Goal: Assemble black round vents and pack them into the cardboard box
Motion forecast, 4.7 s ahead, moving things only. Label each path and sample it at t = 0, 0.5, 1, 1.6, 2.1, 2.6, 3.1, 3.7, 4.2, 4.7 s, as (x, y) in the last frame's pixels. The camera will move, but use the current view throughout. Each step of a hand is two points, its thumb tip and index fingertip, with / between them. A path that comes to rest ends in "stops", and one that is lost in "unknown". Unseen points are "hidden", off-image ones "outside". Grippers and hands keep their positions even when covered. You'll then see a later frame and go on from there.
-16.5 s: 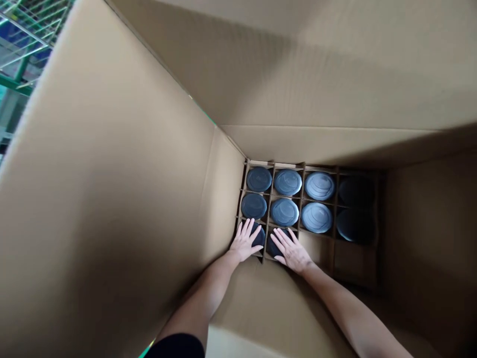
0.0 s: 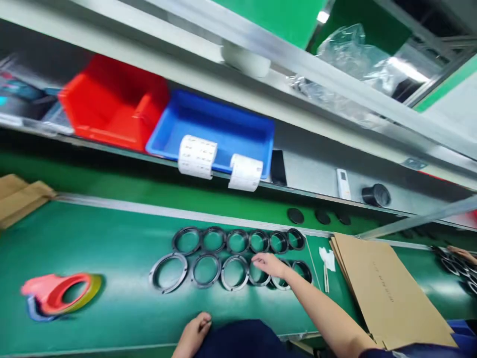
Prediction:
black louvered vent cover: (296, 216) (296, 216) (276, 214) (261, 290) (272, 312) (277, 313) (280, 308) (268, 300) (304, 268) (304, 266)
right hand: (256, 265)/(253, 263) (305, 212)/(303, 215) (287, 218)/(286, 224) (287, 297)/(276, 281) (283, 335)/(285, 301) (301, 315)/(283, 301) (310, 286)/(286, 290) (274, 339)/(270, 274) (299, 275)/(310, 257) (299, 270)/(310, 257)

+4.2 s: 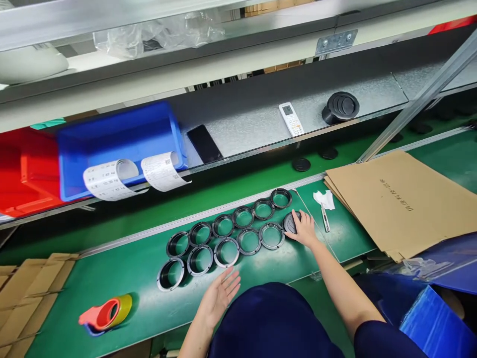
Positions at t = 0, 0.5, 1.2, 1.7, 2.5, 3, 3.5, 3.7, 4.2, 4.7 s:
black louvered vent cover: (293, 223) (294, 221) (299, 217) (302, 220) stops
black louvered vent cover: (300, 164) (300, 164) (300, 164) (300, 164) (227, 217) (200, 282) (210, 306) (216, 305) (227, 297) (223, 296)
left hand: (226, 274)/(232, 269) (225, 268)/(228, 263) (274, 249)/(275, 237) (247, 235)/(248, 230) (219, 228)/(222, 212) (181, 276)/(208, 256) (188, 292)/(219, 266) (192, 293)/(225, 259) (198, 289)/(231, 252) (193, 290)/(226, 254)
right hand: (287, 232)/(293, 211) (286, 228)/(295, 211) (297, 207)/(303, 197) (299, 177)/(298, 178) (237, 226)/(240, 238) (220, 265)/(210, 256) (230, 276)/(219, 279) (241, 271)/(225, 277) (248, 263)/(234, 272) (243, 259)/(229, 269)

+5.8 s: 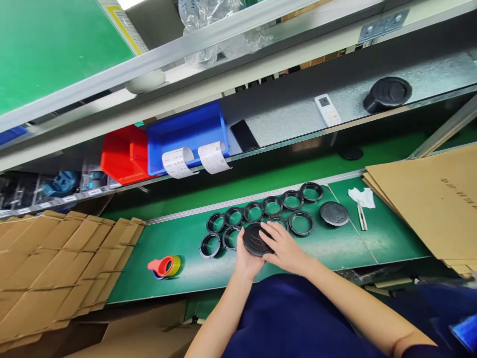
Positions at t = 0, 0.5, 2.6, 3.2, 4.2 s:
black louvered vent cover: (334, 213) (334, 213) outside outside outside
black louvered vent cover: (258, 239) (276, 240) outside outside outside
left hand: (246, 228)/(260, 228) (266, 229)/(278, 233) outside outside outside
right hand: (262, 260)/(258, 234) (275, 255)/(275, 221) outside outside outside

